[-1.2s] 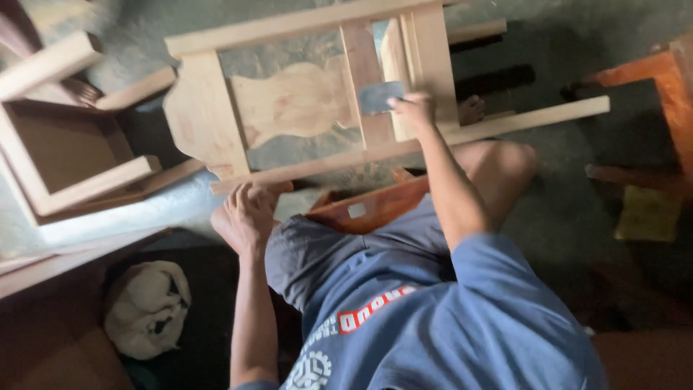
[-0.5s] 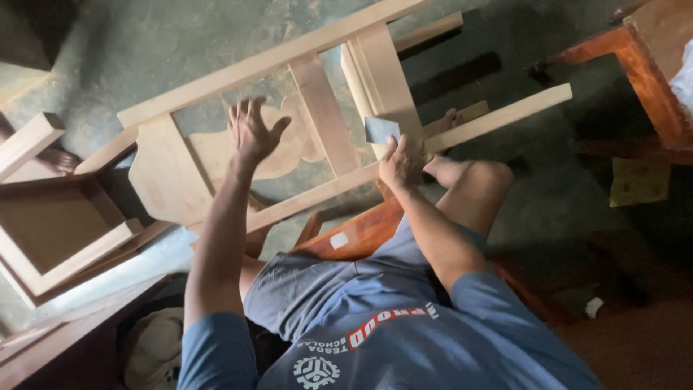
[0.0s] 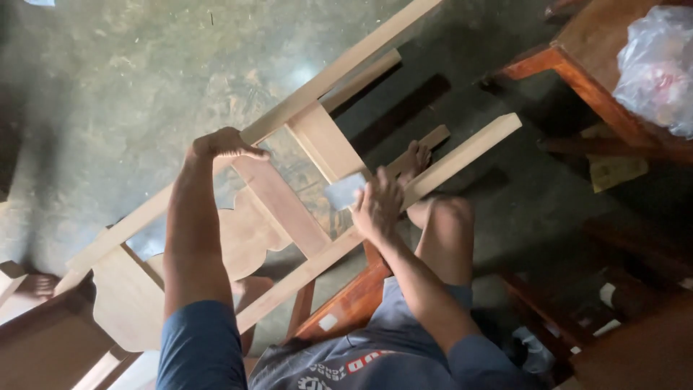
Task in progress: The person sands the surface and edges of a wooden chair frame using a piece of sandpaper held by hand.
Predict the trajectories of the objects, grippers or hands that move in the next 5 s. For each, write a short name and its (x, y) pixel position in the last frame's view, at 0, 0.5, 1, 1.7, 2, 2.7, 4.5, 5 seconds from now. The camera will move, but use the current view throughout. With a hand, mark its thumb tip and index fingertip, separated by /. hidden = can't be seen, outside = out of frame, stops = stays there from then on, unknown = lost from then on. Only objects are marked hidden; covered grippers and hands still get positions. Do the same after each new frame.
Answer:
unfinished wooden chair frame with carved back: (309, 179) (307, 185) (298, 170) (321, 213) (323, 219) (319, 222) (308, 220) (300, 225)
gray sandpaper piece: (346, 191) (348, 144) (356, 165) (385, 205) (373, 204) (355, 211) (329, 217) (326, 226)
left hand: (275, 157)/(245, 146) (255, 172)/(235, 158) (260, 224)/(242, 210) (289, 258)/(279, 250) (305, 263)/(282, 254) (287, 269)/(277, 264) unknown
right hand: (359, 187)/(369, 188) (363, 148)/(365, 146) (348, 160)/(337, 159) (387, 204)/(395, 208) (366, 219)/(370, 196) (351, 238)/(344, 213) (336, 202)/(345, 203) (332, 213)/(340, 212)

